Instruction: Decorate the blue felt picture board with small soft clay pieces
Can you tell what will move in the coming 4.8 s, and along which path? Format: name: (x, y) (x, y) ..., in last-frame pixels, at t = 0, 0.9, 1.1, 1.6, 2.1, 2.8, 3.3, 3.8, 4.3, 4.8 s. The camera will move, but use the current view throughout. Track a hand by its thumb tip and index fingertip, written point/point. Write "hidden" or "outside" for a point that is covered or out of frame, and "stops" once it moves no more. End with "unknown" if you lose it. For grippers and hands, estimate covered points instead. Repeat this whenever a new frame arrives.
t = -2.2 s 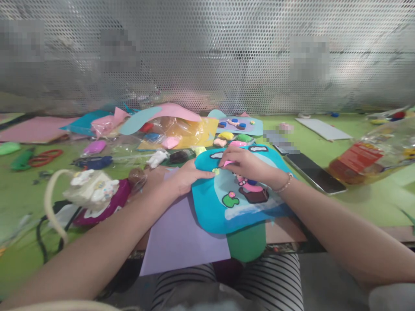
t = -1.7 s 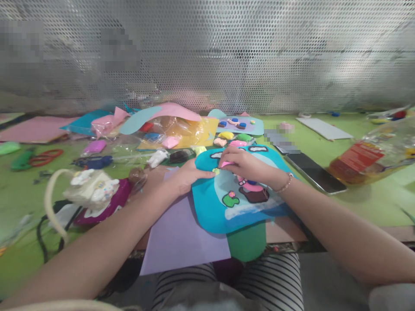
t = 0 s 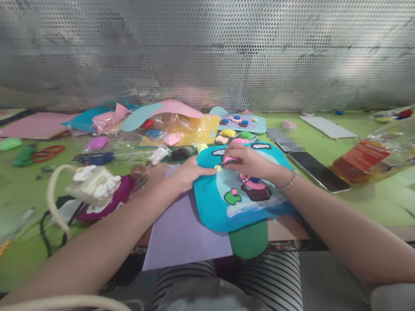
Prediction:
blue felt picture board: (248, 181) (249, 181) (248, 181) (249, 181) (248, 177) (248, 178) (248, 178) (248, 178) (240, 169) (243, 183)
small pink sculpting tool: (228, 160) (228, 161) (228, 161) (228, 160) (227, 159) (226, 160) (227, 159) (226, 160) (226, 156) (229, 151)
left hand: (219, 172)/(221, 157) (220, 173)/(221, 158) (220, 173)/(221, 158) (220, 172)/(221, 157) (219, 169)/(220, 153) (219, 170)/(220, 154) (220, 170)/(220, 152) (220, 169)/(220, 154) (220, 163)/(215, 149) (216, 163)/(223, 163)
right hand: (225, 166)/(224, 166) (226, 168)/(223, 168) (225, 168)/(223, 169) (226, 167)/(223, 167) (225, 166)/(222, 166) (225, 167)/(222, 168) (224, 166)/(222, 167) (225, 169)/(222, 168) (224, 165)/(223, 162) (232, 159)/(224, 155)

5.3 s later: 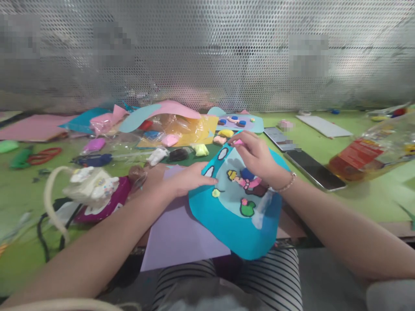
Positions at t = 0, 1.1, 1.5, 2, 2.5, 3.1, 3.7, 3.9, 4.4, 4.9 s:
blue felt picture board: (241, 185) (222, 153) stops
small pink sculpting tool: (237, 143) (223, 165) (223, 165) (223, 167) (222, 172) (224, 167) (223, 166) (223, 165) stops
left hand: (220, 184)/(224, 174) (213, 162)/(208, 152) stops
right hand: (237, 146)/(228, 146) (218, 169)/(214, 168) (218, 170)/(215, 169) (219, 169)/(213, 169) (224, 168)/(213, 171) (220, 169)/(216, 168) (220, 168)/(215, 169) stops

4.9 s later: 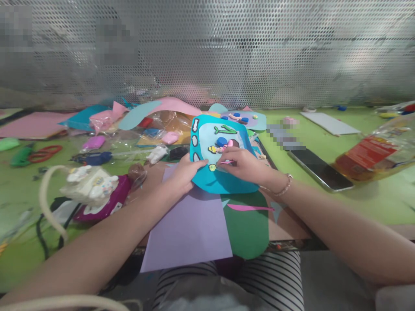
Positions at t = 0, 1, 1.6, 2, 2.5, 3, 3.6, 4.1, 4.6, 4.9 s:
small pink sculpting tool: (226, 162) (226, 162) (225, 172) (228, 166) (227, 164) (240, 148) (236, 151) (236, 152) (235, 153) (240, 149)
right hand: (219, 165)/(217, 167) (221, 164)/(215, 166) (230, 169)/(212, 169) (228, 165)/(215, 165) (227, 164)/(218, 168) (235, 145)/(226, 156) (226, 145)/(226, 161) (223, 151)/(224, 164) (223, 154)/(224, 167) (228, 146)/(226, 159)

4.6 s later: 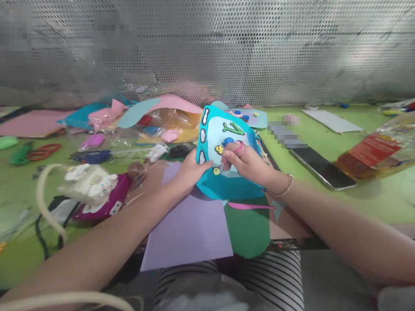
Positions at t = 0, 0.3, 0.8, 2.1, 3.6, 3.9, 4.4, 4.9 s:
blue felt picture board: (229, 154) (229, 154) (229, 154) (229, 154) (230, 155) (230, 155) (232, 156) (234, 161)
small pink sculpting tool: (236, 151) (242, 147) (230, 149) (230, 145) (227, 149) (227, 149) (229, 147) (227, 151)
right hand: (223, 152)/(225, 165) (229, 143)/(227, 157) (232, 152)/(216, 141) (222, 151)/(223, 160) (219, 156)/(221, 159) (220, 156)/(220, 159) (221, 155)/(222, 159) (220, 158)/(220, 161)

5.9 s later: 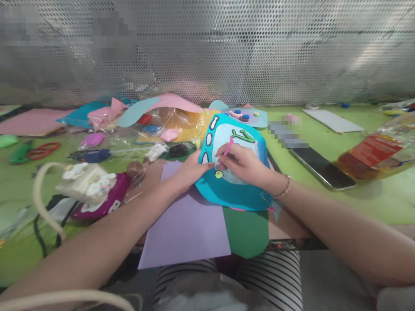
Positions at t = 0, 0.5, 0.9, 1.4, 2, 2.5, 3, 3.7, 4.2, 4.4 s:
blue felt picture board: (233, 161) (233, 161) (234, 161) (234, 161) (233, 161) (233, 161) (223, 147) stops
left hand: (216, 163)/(216, 155) (216, 163)/(216, 154) (216, 163)/(216, 154) (216, 163)/(216, 154) (216, 164)/(216, 155) (216, 163)/(215, 154) (209, 156)/(206, 146) stops

